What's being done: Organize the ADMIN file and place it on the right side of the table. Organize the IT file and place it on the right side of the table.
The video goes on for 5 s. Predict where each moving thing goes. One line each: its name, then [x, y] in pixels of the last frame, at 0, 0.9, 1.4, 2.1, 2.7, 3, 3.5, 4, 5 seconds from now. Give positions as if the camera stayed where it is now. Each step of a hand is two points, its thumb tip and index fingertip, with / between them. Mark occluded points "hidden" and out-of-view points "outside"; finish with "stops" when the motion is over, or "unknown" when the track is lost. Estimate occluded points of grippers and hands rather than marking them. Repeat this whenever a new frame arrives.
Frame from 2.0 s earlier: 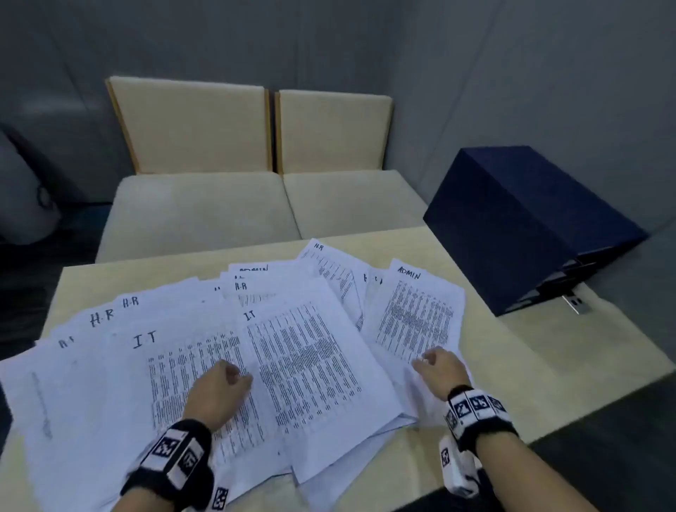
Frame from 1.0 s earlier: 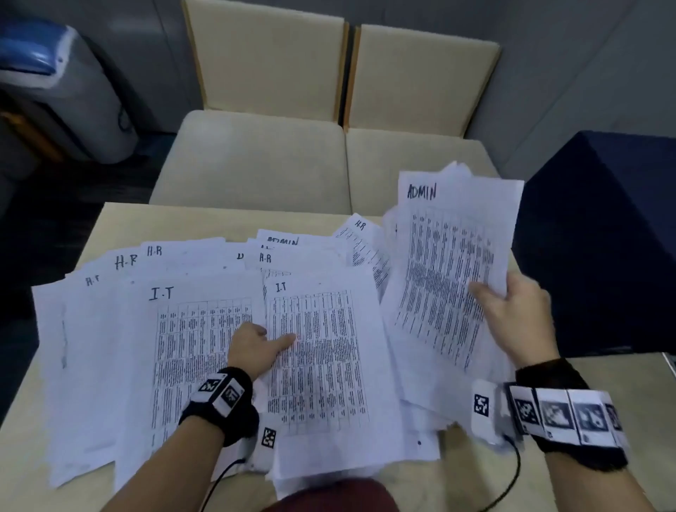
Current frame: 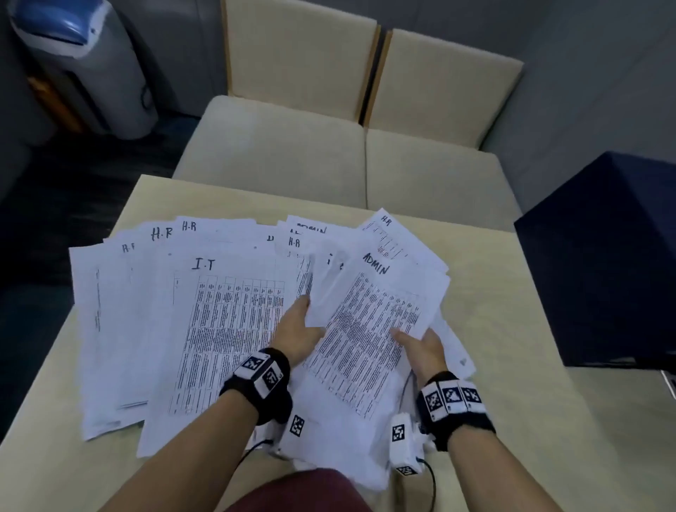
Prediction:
paper stack with ADMIN top sheet: [361, 343] [320, 315] [376, 262] [401, 241] [373, 247] [373, 246] [369, 253] [383, 265] [507, 296]
left hand: [325, 329]/[315, 301] [238, 311]/[220, 284] [265, 268]/[237, 255] [349, 232]/[316, 194] [328, 199]/[296, 183] [341, 115]/[302, 146] [327, 238]/[298, 188] [338, 264]/[328, 263] [380, 340]/[363, 327]
right hand: [393, 331]/[404, 318] [337, 306]/[359, 305] [417, 274]/[422, 273] [420, 271]/[436, 245] [392, 286]/[407, 260] [382, 295]/[400, 262] [382, 283]/[397, 263] [383, 314]/[391, 303] [555, 340]/[551, 334]

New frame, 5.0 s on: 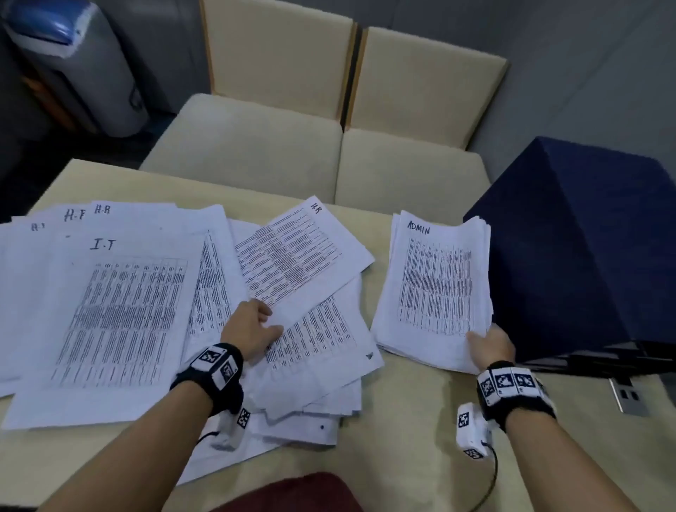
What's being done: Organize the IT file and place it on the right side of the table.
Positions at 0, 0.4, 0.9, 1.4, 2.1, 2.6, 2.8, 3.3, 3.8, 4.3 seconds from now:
paper stack with I.T top sheet: [315, 343] [315, 343] [299, 343] [332, 229] [201, 176] [238, 199] [238, 218] [232, 210] [245, 226] [269, 232]
left hand: [284, 328]/[270, 315] [267, 313]/[264, 308] [220, 320]/[208, 309] [222, 315]/[219, 293] [160, 179]/[177, 149] [102, 165]/[188, 192] [150, 185]/[182, 183] [161, 197]/[150, 168] [180, 213]/[179, 179] [193, 231]/[180, 247]
right hand: [477, 338]/[478, 331] [359, 305]/[371, 294] [317, 318]/[354, 318] [364, 243]/[371, 247] [235, 220]/[263, 207] [249, 227]/[289, 213] [276, 237]/[305, 218] [268, 228]/[282, 226] [253, 231]/[276, 232] [281, 265]/[292, 252]

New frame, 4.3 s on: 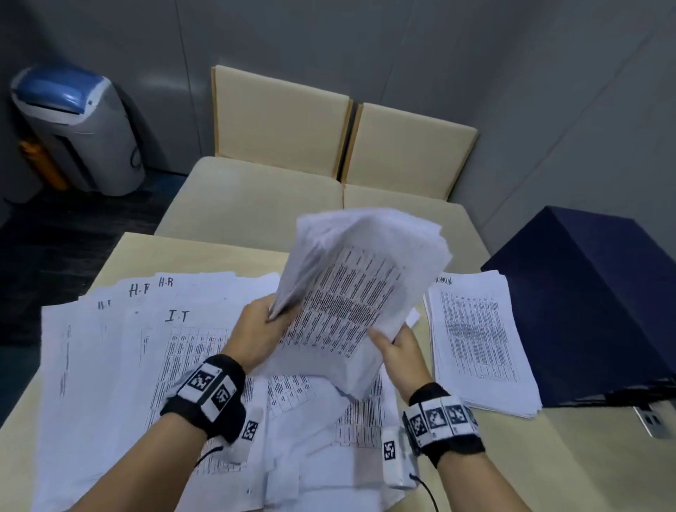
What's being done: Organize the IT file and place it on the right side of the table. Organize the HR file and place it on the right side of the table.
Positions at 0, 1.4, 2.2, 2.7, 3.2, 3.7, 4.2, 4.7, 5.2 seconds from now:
paper stack with I.T top sheet: [349, 299] [477, 331] stops
paper stack with H.R top sheet: hidden [339, 322] [391, 207] [228, 383] [212, 400] [239, 383] [240, 374] [189, 327] [250, 346]
left hand: [300, 306]/[291, 322] [291, 379]/[277, 372] [214, 379]/[205, 377] [134, 364]/[97, 371] [166, 376]/[143, 351] [168, 368]/[126, 361] [198, 362]/[187, 329] [122, 334]/[120, 294] [178, 349]/[179, 319]
right hand: [370, 330]/[374, 317] [376, 346]/[379, 355] [395, 247]/[405, 260] [267, 371]/[284, 362] [208, 378]/[240, 365] [284, 366]/[312, 357] [256, 348]/[283, 338] [300, 344]/[343, 332] [302, 358]/[302, 350]

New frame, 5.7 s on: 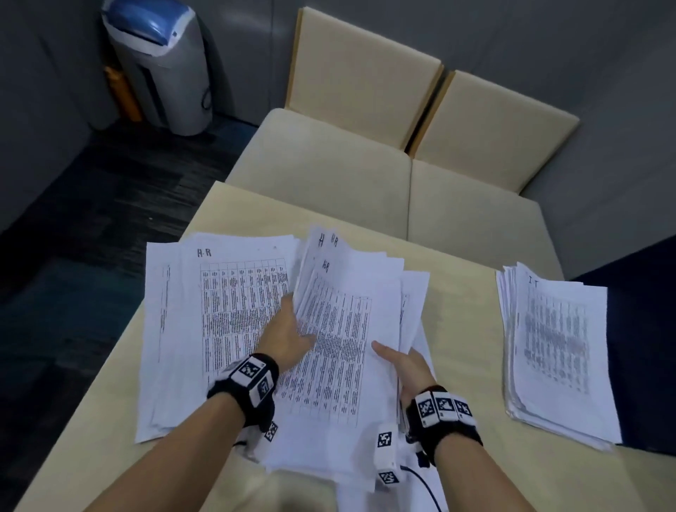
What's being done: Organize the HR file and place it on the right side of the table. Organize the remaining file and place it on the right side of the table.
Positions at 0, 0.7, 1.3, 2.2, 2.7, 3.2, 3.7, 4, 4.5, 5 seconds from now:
paper stack with H.R top sheet: [340, 350] [410, 274] [406, 286] [405, 282] [390, 285] [444, 264] [528, 326] [545, 341] [558, 347] [558, 347]
paper stack with mixed H.R and IT sheets: [227, 322] [227, 322] [227, 322] [227, 322] [227, 322] [227, 322] [227, 322] [227, 322] [227, 322] [315, 362]
left hand: [319, 337]/[298, 296] [383, 265]/[344, 228] [379, 261]/[365, 235] [411, 182]/[391, 171] [347, 181]/[348, 171] [385, 291]/[365, 287] [469, 343]/[460, 336] [447, 375]/[440, 374] [375, 382]/[371, 382] [188, 331]/[149, 325]
right hand: [370, 346]/[378, 341] [444, 296]/[464, 305] [435, 296]/[444, 280] [409, 326]/[424, 309] [404, 319]/[417, 306] [482, 310]/[484, 290] [595, 396]/[592, 385] [609, 393]/[602, 388] [456, 378]/[456, 364] [426, 364]/[427, 360]

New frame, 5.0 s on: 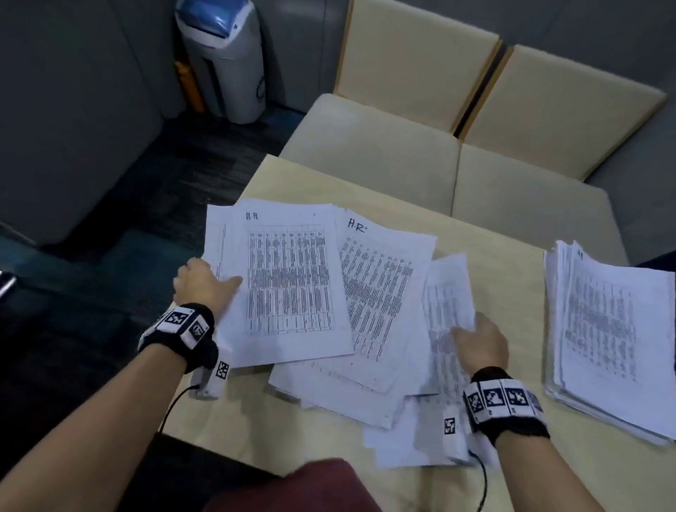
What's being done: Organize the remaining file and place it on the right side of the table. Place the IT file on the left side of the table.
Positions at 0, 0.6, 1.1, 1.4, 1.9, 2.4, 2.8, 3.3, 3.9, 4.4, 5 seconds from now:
paper stack with mixed H.R and IT sheets: [349, 311] [358, 286] [349, 309] [372, 298] [401, 242] [327, 301] [343, 275] [388, 217] [382, 247] [362, 325] [590, 315]
left hand: [239, 279]/[208, 272] [252, 268]/[203, 264] [271, 283]/[258, 269] [269, 279]/[262, 260] [278, 261]/[259, 261] [283, 272]/[275, 263] [284, 253]/[292, 226] [333, 176]/[314, 146] [326, 193]/[321, 179] [333, 304]/[309, 294] [561, 287]/[556, 260]
right hand: [458, 330]/[459, 327] [432, 265]/[442, 255] [397, 309]/[413, 314] [454, 278]/[458, 272] [460, 207]/[460, 200] [340, 268]/[356, 272] [353, 267]/[350, 259] [398, 228]/[409, 225] [418, 229]/[431, 219] [378, 327]/[399, 326] [670, 349]/outside

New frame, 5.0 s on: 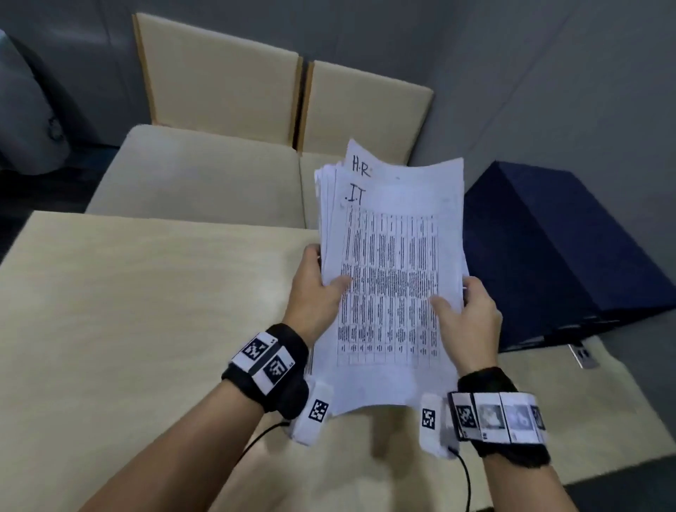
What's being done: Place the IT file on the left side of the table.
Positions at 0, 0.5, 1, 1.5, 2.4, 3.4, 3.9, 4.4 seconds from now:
paper stack with mixed H.R and IT sheets: [391, 285] [430, 298] [422, 299] [415, 322] [413, 316] stops
single printed sheet marked IT: hidden [452, 300] [442, 294] [435, 316] [461, 357] [474, 290] [235, 321] [98, 300]
left hand: [347, 274]/[337, 250] [420, 307]/[379, 293] [407, 307]/[378, 302] [387, 302]/[364, 310] [384, 311]/[371, 315] [413, 307]/[402, 304] [176, 355]/[174, 343] [35, 325]/outside
right hand: [437, 295]/[446, 280] [460, 310]/[489, 290] [449, 299]/[463, 307] [447, 313]/[458, 312] [480, 326]/[478, 320] [480, 271]/[478, 265] [390, 304]/[379, 312] [318, 333]/[316, 351]

